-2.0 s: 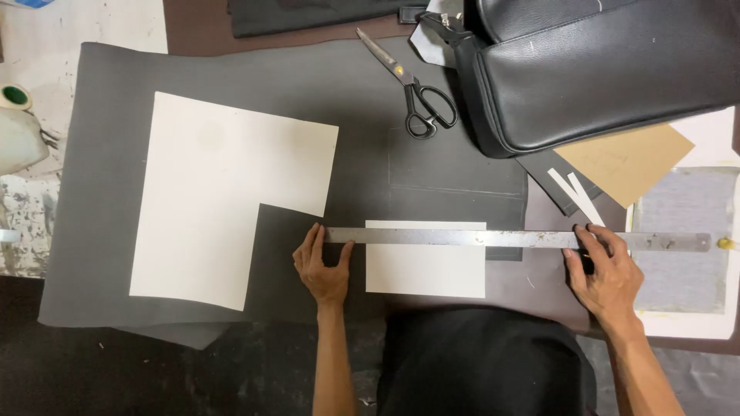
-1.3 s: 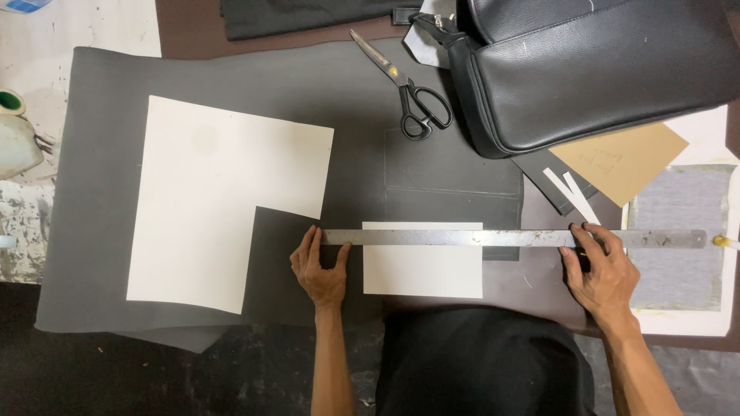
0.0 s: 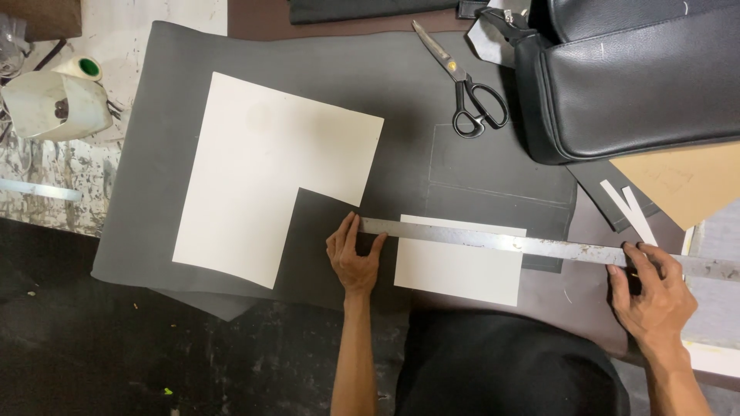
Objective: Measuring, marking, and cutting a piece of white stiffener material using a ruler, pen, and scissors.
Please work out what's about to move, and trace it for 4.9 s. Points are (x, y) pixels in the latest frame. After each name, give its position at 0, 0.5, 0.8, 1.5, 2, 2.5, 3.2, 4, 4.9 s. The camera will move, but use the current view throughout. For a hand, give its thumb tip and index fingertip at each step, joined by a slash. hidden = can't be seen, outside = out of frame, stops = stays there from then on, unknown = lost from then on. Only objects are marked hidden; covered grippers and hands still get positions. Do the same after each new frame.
left hand: (383, 233)/(357, 217) (384, 233)/(356, 216) (384, 233)/(357, 217) (384, 233)/(358, 216) (505, 295)/(493, 246) (508, 299)/(497, 245) (509, 301)/(500, 245) (502, 299)/(496, 251) (504, 297)/(494, 252)
right hand: (616, 260)/(628, 247) (617, 261)/(629, 247) (618, 262)/(628, 248) (618, 261)/(628, 248) (617, 259)/(628, 246) (617, 261)/(627, 248) (615, 261)/(625, 246) (455, 211)/(446, 210) (402, 218)/(403, 217)

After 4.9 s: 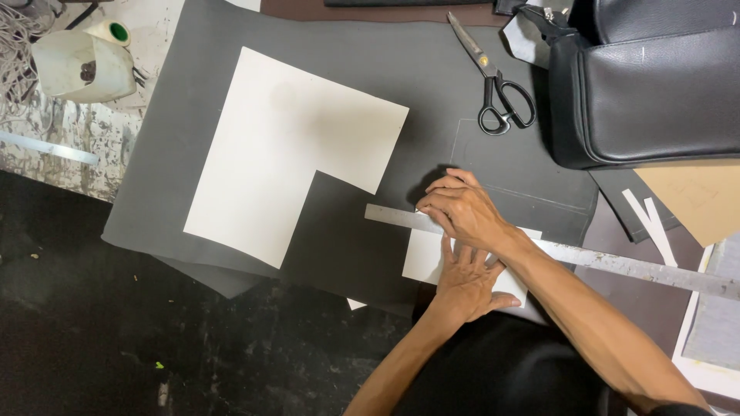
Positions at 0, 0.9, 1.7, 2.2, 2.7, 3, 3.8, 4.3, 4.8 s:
long steel ruler: (562, 253) (564, 253) (572, 256) (572, 256) (573, 256) (576, 257) (576, 257) (572, 271) (577, 292)
left hand: (516, 300)/(509, 255) (515, 300)/(510, 254) (523, 303)/(517, 248) (522, 304)/(518, 247) (522, 304)/(517, 247) (522, 306)/(517, 251) (475, 241)/(468, 222) (478, 239)/(483, 215) (481, 257)/(491, 218)
right hand: (422, 210)/(423, 210) (458, 218)/(466, 220) (542, 234)/(544, 239) (558, 237)/(560, 241) (560, 238)/(562, 241) (523, 234)/(523, 237) (598, 275)/(601, 242) (594, 291)/(590, 265) (593, 296)/(589, 285)

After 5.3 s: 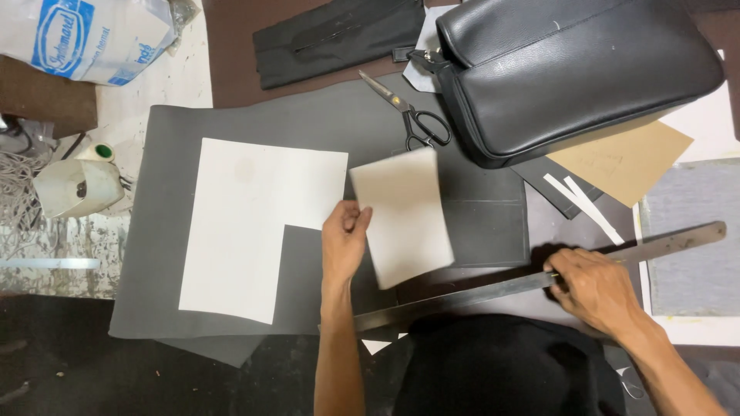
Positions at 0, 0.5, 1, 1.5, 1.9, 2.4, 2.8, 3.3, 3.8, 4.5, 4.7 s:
long steel ruler: (541, 280) (555, 282) (585, 279) (564, 240) (553, 254) (531, 247) (535, 260) (530, 241) (527, 247) (593, 240) (596, 239)
small white rectangular stiffener sheet: (402, 217) (425, 218) (428, 219) (437, 222) (445, 249) stops
left hand: (367, 209)/(365, 216) (359, 233)/(369, 244) (394, 238)/(361, 211) (413, 246)/(373, 225) (389, 263)/(393, 258) (384, 264)/(374, 262) (366, 264)/(356, 261) (365, 251)/(346, 239) (373, 246)/(352, 233) (392, 247)/(353, 233) (418, 258)/(363, 240)
right hand: (554, 282)/(552, 269) (593, 284)/(590, 268) (698, 300)/(691, 277) (649, 273)/(654, 254) (609, 274)/(605, 251) (561, 260)/(556, 238) (571, 272)/(567, 251) (577, 258)/(571, 239) (576, 264)/(568, 244) (680, 296)/(686, 278) (669, 299)/(687, 282)

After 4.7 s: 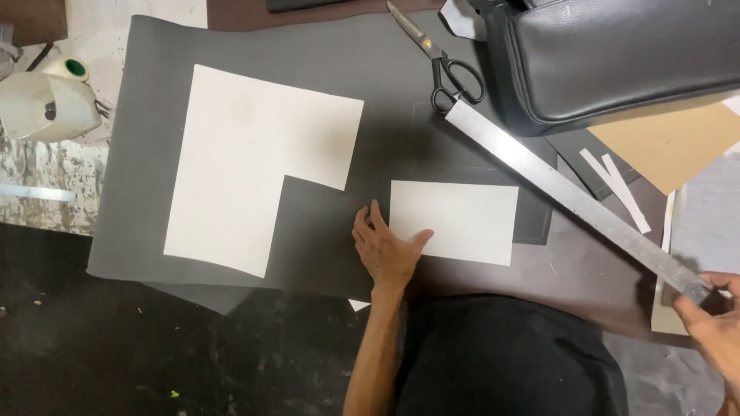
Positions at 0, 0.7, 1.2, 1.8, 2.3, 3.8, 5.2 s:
long steel ruler: (613, 228) (615, 226) (616, 243) (587, 274) (571, 239) (567, 228) (571, 229)
small white rectangular stiffener sheet: (452, 222) (467, 280) (379, 228) (375, 212) stops
left hand: (429, 230)/(372, 204) (396, 254)/(397, 231) (392, 186)/(392, 171) (418, 203)/(394, 161) (414, 200)/(410, 183) (412, 190)/(415, 183) (413, 191)/(416, 183)
right hand: (679, 296)/(700, 280) (684, 301)/(703, 299) (666, 323)/(696, 323) (652, 325)/(664, 307) (647, 304)/(651, 278) (589, 260)/(586, 237) (589, 259)/(588, 239)

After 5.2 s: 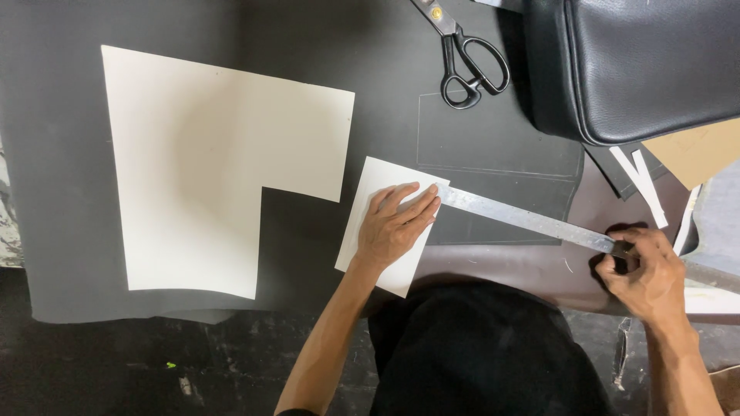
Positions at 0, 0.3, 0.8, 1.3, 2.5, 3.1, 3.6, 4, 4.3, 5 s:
long steel ruler: (610, 245) (613, 246) (615, 246) (615, 244) (613, 239) (612, 243) (588, 237) (586, 239) (589, 240) (594, 245)
thin yellow pen: hidden hidden (500, 179) (490, 175) (480, 183) (486, 177) (487, 178) (482, 183) (480, 183) (473, 184)
left hand: (431, 204)/(437, 200) (430, 206)/(437, 201) (434, 213)/(444, 197) (434, 212)/(444, 197) (433, 210)/(443, 195) (435, 214)/(446, 197) (436, 219)/(441, 200) stops
right hand: (613, 258)/(612, 237) (627, 245)/(634, 236) (491, 182)/(496, 175) (470, 173)/(474, 173) (465, 180)/(470, 182) (467, 174)/(471, 178) (468, 174)/(475, 180) (463, 180)/(469, 184) stops

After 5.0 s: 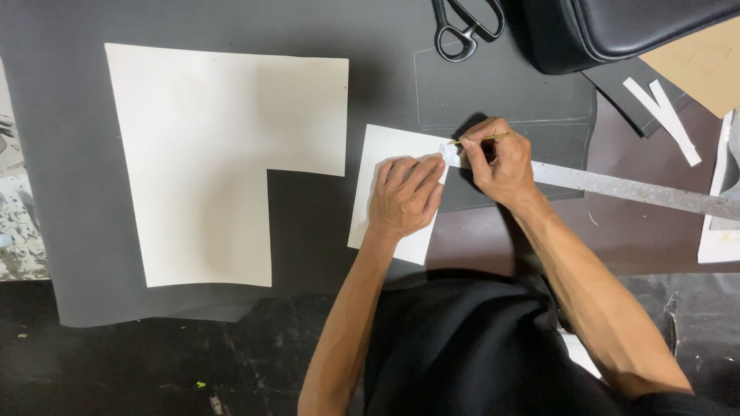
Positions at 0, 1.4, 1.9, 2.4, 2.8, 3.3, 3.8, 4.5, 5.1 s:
long steel ruler: (619, 188) (671, 212) (671, 212) (668, 204) (646, 201) (655, 216) (695, 166) (650, 209) (660, 233)
small white rectangular stiffener sheet: (400, 193) (400, 193) (400, 193) (400, 193) (400, 193) (400, 206) (468, 187) (498, 197) (494, 208)
thin yellow pen: (479, 139) (484, 142) (547, 137) (691, 207) (681, 201) hidden hidden hidden hidden
left hand: (442, 184)/(445, 165) (329, 274)/(355, 235) (330, 193)/(333, 180) (365, 231)/(352, 213) (351, 236)/(326, 216) (376, 216)/(363, 202) (478, 233)/(461, 224) (478, 227)/(410, 206) (444, 231)/(428, 211)
right hand: (464, 135)/(470, 143) (465, 143)/(471, 146) (566, 118)/(540, 132) (680, 235)/(693, 202) (673, 231)/(698, 196) (678, 240)/(696, 212) outside (694, 233)/(699, 207) (689, 248)/(697, 226)

